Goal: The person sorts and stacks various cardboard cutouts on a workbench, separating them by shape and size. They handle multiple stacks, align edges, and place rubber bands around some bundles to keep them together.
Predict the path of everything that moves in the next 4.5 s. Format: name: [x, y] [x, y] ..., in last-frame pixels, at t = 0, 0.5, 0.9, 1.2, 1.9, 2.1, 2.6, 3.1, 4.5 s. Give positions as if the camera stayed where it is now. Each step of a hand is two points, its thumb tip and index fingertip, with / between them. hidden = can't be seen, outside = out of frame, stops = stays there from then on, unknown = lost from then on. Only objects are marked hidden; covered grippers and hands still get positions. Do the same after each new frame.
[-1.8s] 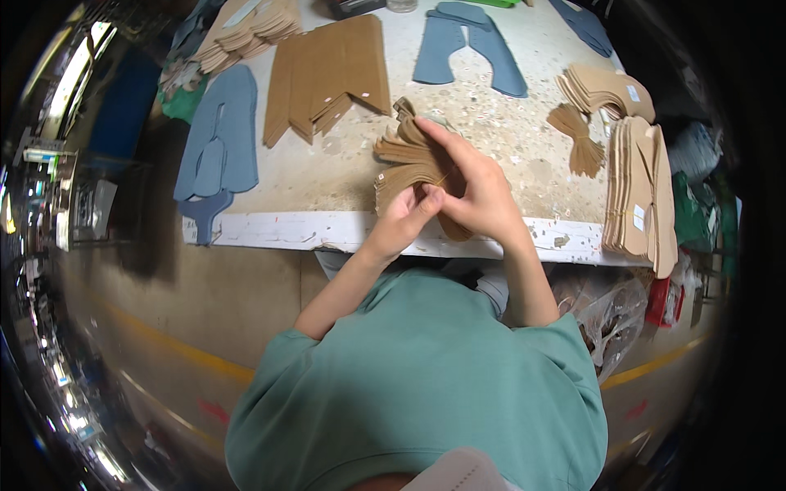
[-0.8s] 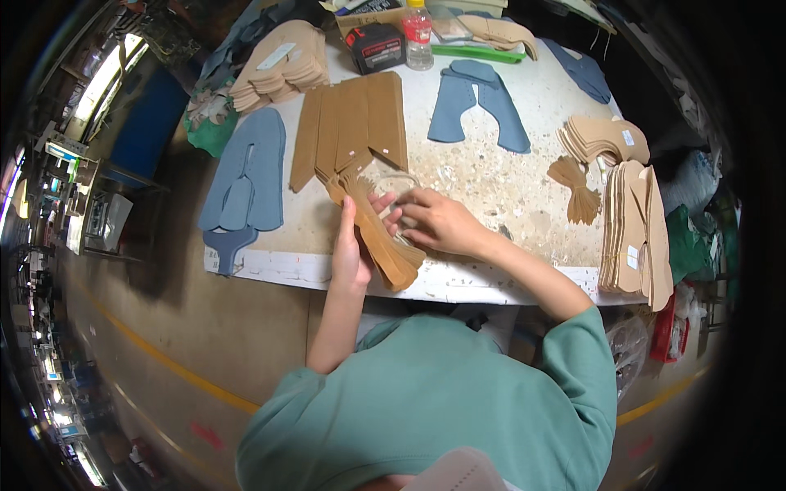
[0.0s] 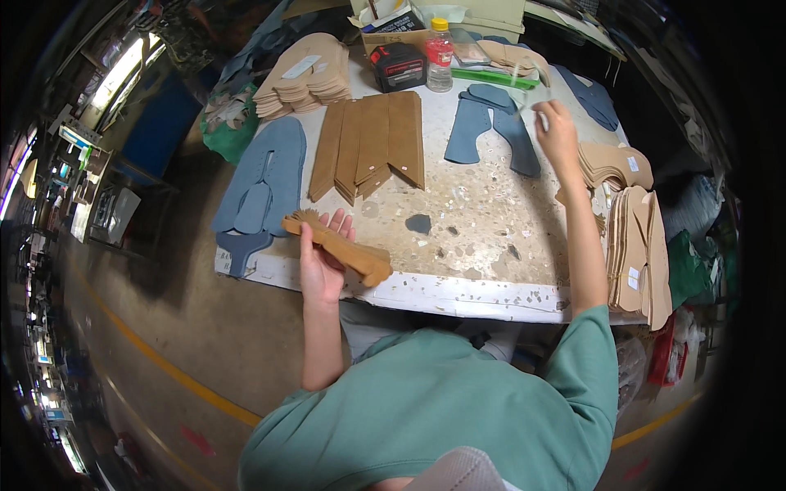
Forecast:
bundle of long brown strips: [341, 248] [366, 237] [401, 240] [411, 248] [311, 225] [362, 242] [395, 243] [408, 245] [423, 249]
white fabric tie: [538, 93] [542, 141] stops
yellow rubber band: hidden hidden [405, 233] [411, 242] [475, 258] [547, 238] [555, 235] [546, 233] [546, 233]
left hand: [300, 224]/[326, 214] [351, 217]/[365, 201] [403, 228]/[407, 212] [408, 230]/[418, 218] [285, 204]/[301, 185] [359, 224]/[365, 198] [405, 254]/[387, 213] [408, 260]/[398, 221] [439, 267]/[418, 248]
right hand: [538, 114]/[536, 110] [528, 183]/[519, 168] [420, 246]/[410, 229] [427, 251]/[426, 242] [475, 257]/[484, 262] [552, 236]/[551, 240] [563, 236]/[566, 236] [458, 242]/[445, 248] [441, 241]/[468, 216]

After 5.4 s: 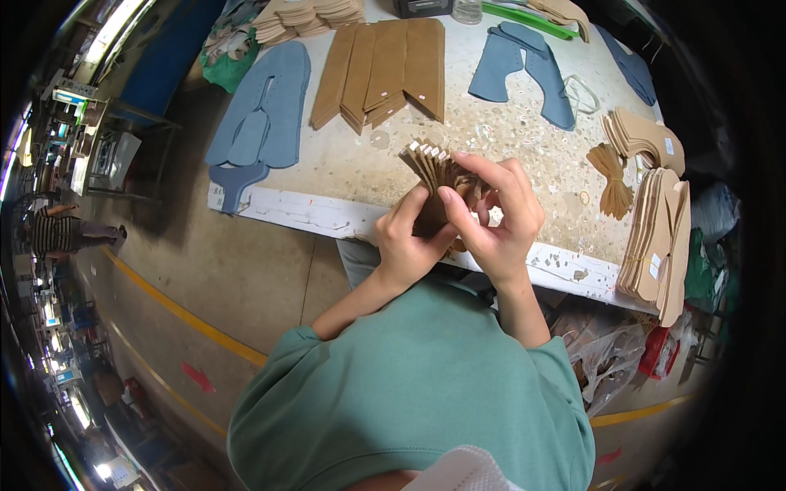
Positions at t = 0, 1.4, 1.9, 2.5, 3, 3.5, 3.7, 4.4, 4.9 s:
bundle of long brown strips: [440, 190] [428, 196] [431, 198] [439, 194] [441, 193] [443, 213] [437, 210] [432, 187] [392, 174]
left hand: [458, 219]/[436, 199] [440, 213]/[419, 194] [446, 209]/[426, 176] [449, 210]/[438, 167] [459, 221]/[437, 189] [445, 206]/[446, 180] [426, 181]/[439, 169] [444, 187]/[452, 177] [425, 188]/[410, 177]
right hand: [444, 190]/[463, 150] [453, 200]/[475, 179] [456, 206]/[491, 196] [449, 186]/[492, 156] [454, 178]/[480, 148] [454, 169]/[458, 149] [452, 163]/[450, 135] [469, 153]/[473, 141] [439, 182]/[441, 169]

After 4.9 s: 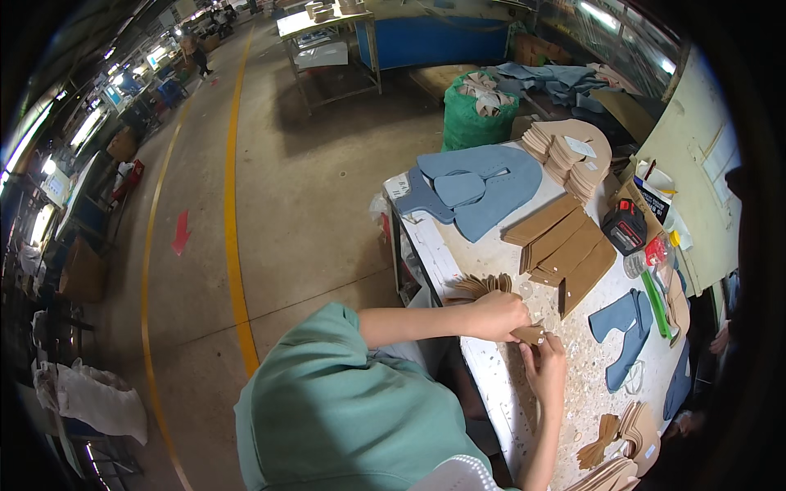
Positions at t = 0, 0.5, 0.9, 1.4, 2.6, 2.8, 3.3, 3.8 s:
bundle of long brown strips: [506, 313] [499, 307] [497, 302] [476, 296] [417, 261] [450, 266] [513, 348] [496, 347]
thin stack of long brown strips: hidden hidden hidden [522, 310] [463, 275] [471, 275] stops
left hand: [513, 341]/[512, 327] [505, 336]/[516, 319] [496, 318]/[500, 301] [479, 313]/[472, 300] [418, 257]/[423, 267] [447, 272]/[453, 276] [508, 355]/[510, 339] [518, 378]/[533, 358]
right hand: [524, 348]/[532, 342] [523, 343]/[531, 325] [529, 344]/[535, 325] [561, 313]/[573, 294] [511, 243]/[517, 235] [521, 243]/[514, 238] [535, 352]/[537, 342] unknown

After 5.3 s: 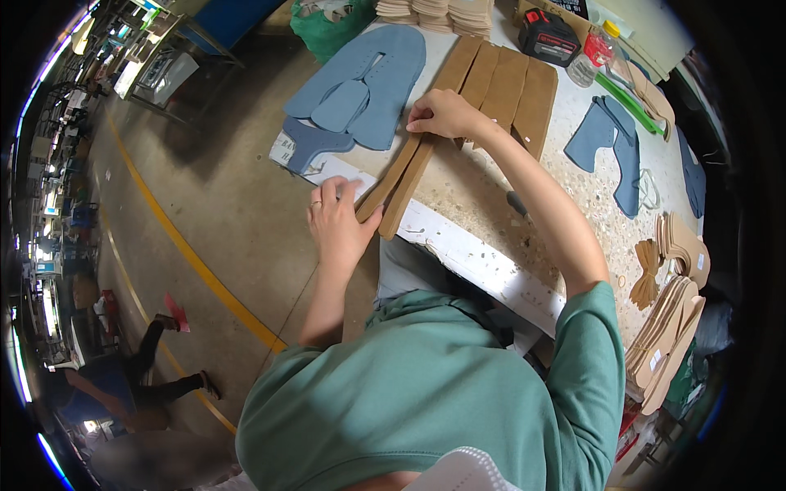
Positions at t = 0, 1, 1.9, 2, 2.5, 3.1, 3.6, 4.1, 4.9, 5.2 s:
bundle of long brown strips: [389, 178] [398, 165] [397, 149] [391, 171] stops
thin stack of long brown strips: [407, 185] [410, 173] [396, 166] [402, 175] stops
bundle of short brown strips: [646, 273] [646, 273] [646, 273] [646, 273] [645, 263] [540, 234] [507, 243] [496, 242] [502, 258] [503, 250]
yellow rubber band: hidden hidden hidden hidden hidden [544, 242] [515, 250] [501, 295] [622, 285] [625, 285]
left hand: [371, 199]/[356, 180] [399, 210]/[369, 174] [393, 205]/[367, 163] [425, 208]/[404, 162] [532, 305]/[545, 296] [525, 198]/[552, 207] [518, 190]/[516, 212] [506, 171]/[492, 197] [522, 271]/[503, 262] [523, 266]/[517, 248]
right hand: [411, 128]/[415, 123] [454, 155]/[458, 148] [396, 167]/[398, 130] [419, 162]/[421, 125] [630, 269]/[646, 276] [521, 249]/[544, 231] [515, 258]/[520, 245] [503, 295]/[502, 289] [617, 291]/[622, 288] [622, 289]/[629, 285]

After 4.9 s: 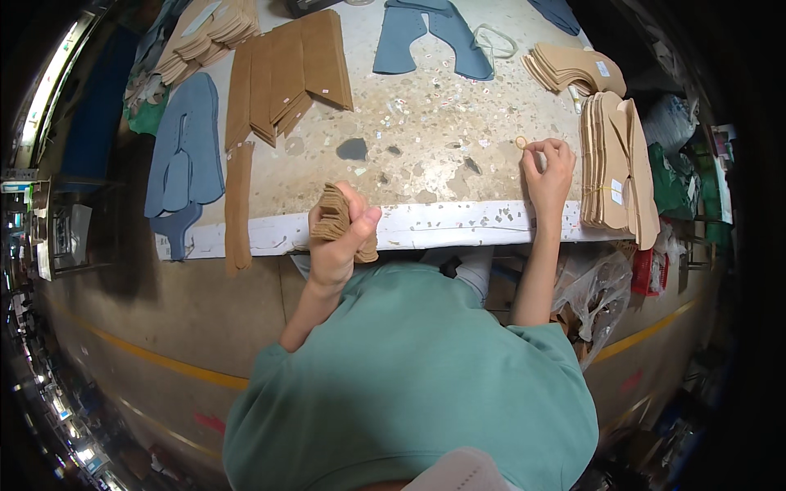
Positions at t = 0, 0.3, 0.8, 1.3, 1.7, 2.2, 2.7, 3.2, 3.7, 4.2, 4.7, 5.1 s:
bundle of short brown strips: [338, 221] [336, 212] [349, 215] [354, 213] [340, 197] [335, 194] [332, 191] [334, 185] [322, 193] [323, 198] [261, 243] [240, 246]
thin stack of short brown strips: hidden hidden hidden hidden hidden hidden hidden hidden [357, 185] [355, 189] [312, 192] [271, 183]
left hand: [379, 215]/[353, 220] [381, 208]/[359, 198] [378, 201]/[308, 141] [355, 207]/[382, 179] [332, 175]/[348, 162] [322, 173]/[346, 155] [323, 176]/[346, 154] [336, 178]/[351, 157] [314, 175]/[337, 159] [309, 177]/[336, 164] [244, 215]/[259, 218] [230, 227]/[242, 226]
right hand: [529, 154]/[532, 148] [528, 150]/[533, 142] [357, 243]/[346, 175] [364, 186]/[356, 141] [358, 171]/[354, 147] [364, 191]/[351, 170] [352, 203]/[350, 167] [361, 189]/[360, 159] [370, 177]/[359, 156] [367, 182]/[357, 158] [319, 175]/[312, 152] [283, 170]/[279, 146]

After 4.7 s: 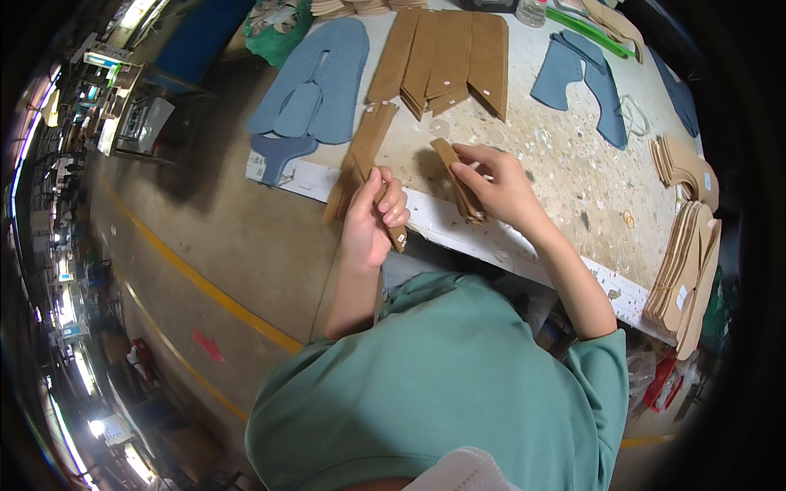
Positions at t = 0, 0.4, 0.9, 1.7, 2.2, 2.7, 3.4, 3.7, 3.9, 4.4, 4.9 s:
bundle of short brown strips: [383, 205] [359, 199] [369, 198] [427, 182] [400, 162] [394, 158] [397, 134] [394, 133] [390, 129] [399, 133] [401, 130]
thin stack of short brown strips: [459, 180] [411, 153] [380, 148] [380, 148] [380, 148] [380, 148] [380, 148] [380, 148] hidden hidden hidden
left hand: [371, 170]/[386, 180] [350, 175]/[362, 180] [362, 176]/[377, 181] [425, 193]/[443, 200] [331, 191]/[343, 186] [333, 184]/[345, 181] [414, 182]/[392, 137] stops
right hand: [456, 166]/[454, 142] [416, 145]/[418, 121] [408, 144]/[417, 141] [420, 155]/[424, 146] [405, 129]/[417, 116] [408, 175]/[418, 145] [410, 135]/[404, 126] [410, 134]/[408, 129] [411, 132]/[409, 126] [416, 133]/[405, 123] [416, 130]/[415, 127]

